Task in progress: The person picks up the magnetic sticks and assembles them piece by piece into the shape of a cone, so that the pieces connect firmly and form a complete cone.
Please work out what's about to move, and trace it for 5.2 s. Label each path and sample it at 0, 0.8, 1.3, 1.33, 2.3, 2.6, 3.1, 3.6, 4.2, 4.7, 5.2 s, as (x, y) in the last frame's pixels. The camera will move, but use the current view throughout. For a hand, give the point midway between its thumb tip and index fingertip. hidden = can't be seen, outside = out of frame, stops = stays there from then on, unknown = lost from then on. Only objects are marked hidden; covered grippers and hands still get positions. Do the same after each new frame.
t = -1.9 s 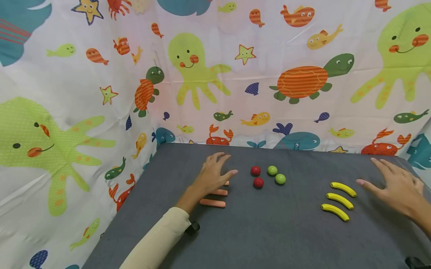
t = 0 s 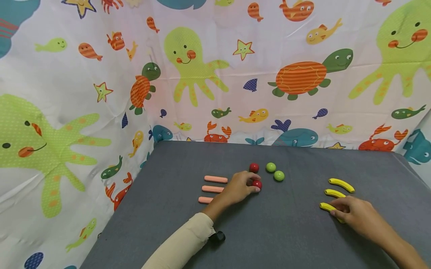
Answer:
red magnetic ball: (257, 184) (257, 193) (264, 202) (265, 202) (273, 208) (274, 209) (274, 208) (273, 208) (276, 211) (279, 212) (280, 216)
curved yellow magnetic stick: (333, 210) (317, 206) (299, 209) (298, 209) (291, 215) (291, 216) (292, 217) (284, 227) (275, 227) (268, 223) (266, 221)
left hand: (261, 183) (262, 193) (268, 201) (269, 202) (276, 208) (275, 207) (271, 210) (271, 223) (274, 229) (265, 220) (264, 208)
right hand: (329, 208) (313, 205) (296, 208) (295, 209) (287, 214) (287, 214) (281, 208) (274, 208) (277, 210) (280, 211) (281, 213)

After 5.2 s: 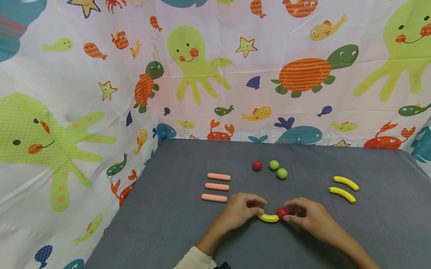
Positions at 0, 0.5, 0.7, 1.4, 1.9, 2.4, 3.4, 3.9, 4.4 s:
curved yellow magnetic stick: (343, 194) (343, 194) (342, 193) (337, 190) (339, 194) (337, 194) (308, 198) (297, 201) (293, 202)
left hand: (267, 206) (282, 209) (285, 210) stops
right hand: (284, 211) (302, 187) (310, 180) (335, 185) (337, 190) (334, 190) (305, 191) (294, 195) (291, 195)

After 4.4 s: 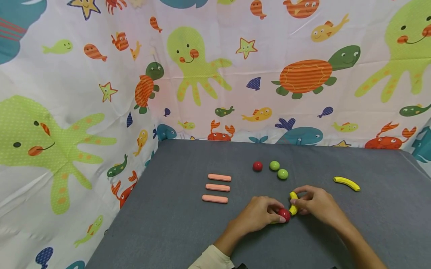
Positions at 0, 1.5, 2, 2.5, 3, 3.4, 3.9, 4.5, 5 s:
red magnetic ball: (284, 214) (295, 214) (299, 214) stops
curved yellow magnetic stick: hidden (282, 222) (293, 230) (302, 234) stops
left hand: (286, 213) (278, 220) (288, 232) (296, 239) (297, 240) (293, 229) (267, 180) (260, 163) (262, 166)

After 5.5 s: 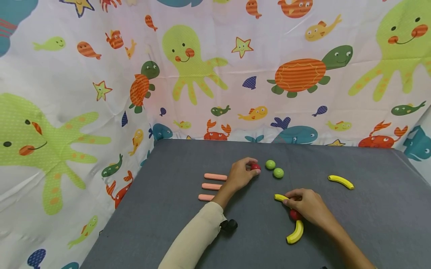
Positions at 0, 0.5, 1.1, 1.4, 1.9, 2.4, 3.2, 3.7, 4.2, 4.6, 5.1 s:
red magnetic ball: (295, 214) (295, 214) (295, 214) (295, 214) (292, 217) (291, 217) (290, 217) (291, 217) (289, 221) (286, 225) (278, 226)
red magnetic ball: (255, 167) (258, 174) (260, 185) (262, 190) (265, 192) (267, 194) (267, 195) (267, 196) (270, 195) (279, 195) (289, 200)
curved yellow magnetic stick: (297, 233) (297, 234) (298, 233) (297, 233) (290, 235) (289, 236) (289, 235) (289, 235) (284, 236) (272, 232) (262, 221)
curved yellow magnetic stick: (284, 200) (284, 199) (284, 198) (284, 197) (283, 198) (281, 198) (281, 200) (284, 205) (287, 211) (290, 212) (290, 219)
left hand: (260, 165) (263, 174) (263, 184) (266, 188) (267, 190) (268, 193) (267, 195) (280, 224) (280, 238) (267, 229) (260, 213)
right hand: (284, 199) (284, 199) (284, 198) (284, 197) (283, 197) (281, 198) (277, 194) (266, 192) (268, 192) (275, 192) (284, 198)

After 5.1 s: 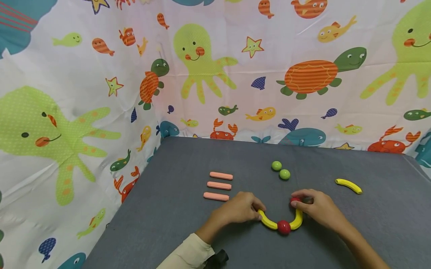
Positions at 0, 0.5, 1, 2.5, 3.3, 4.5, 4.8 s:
red magnetic ball: (284, 227) (281, 225) (274, 219) (257, 201) stops
red magnetic ball: (296, 202) (301, 206) (301, 212) (288, 217) stops
curved yellow magnetic stick: (267, 222) (266, 219) (262, 208) hidden (260, 188) stops
curved yellow magnetic stick: (298, 220) (297, 224) (291, 225) (275, 218) (275, 218) hidden hidden
left hand: (265, 214) (266, 205) (265, 197) (276, 189) (290, 210) (290, 214) (291, 214)
right hand: (291, 199) (296, 204) (299, 209) (298, 198) (317, 175) (347, 176) (345, 179)

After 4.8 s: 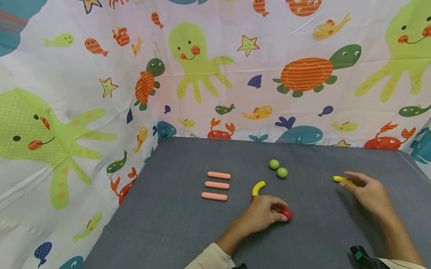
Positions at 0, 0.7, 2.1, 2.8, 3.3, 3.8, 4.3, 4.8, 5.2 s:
curved yellow magnetic stick: (344, 181) (341, 190) (322, 191) (304, 196) (295, 201) stops
left hand: (288, 213) (288, 214) (287, 211) (286, 210) (286, 209) (285, 210) (284, 204) (261, 184) (260, 187)
right hand: (342, 177) (338, 185) (322, 185) (302, 190) (293, 194) stops

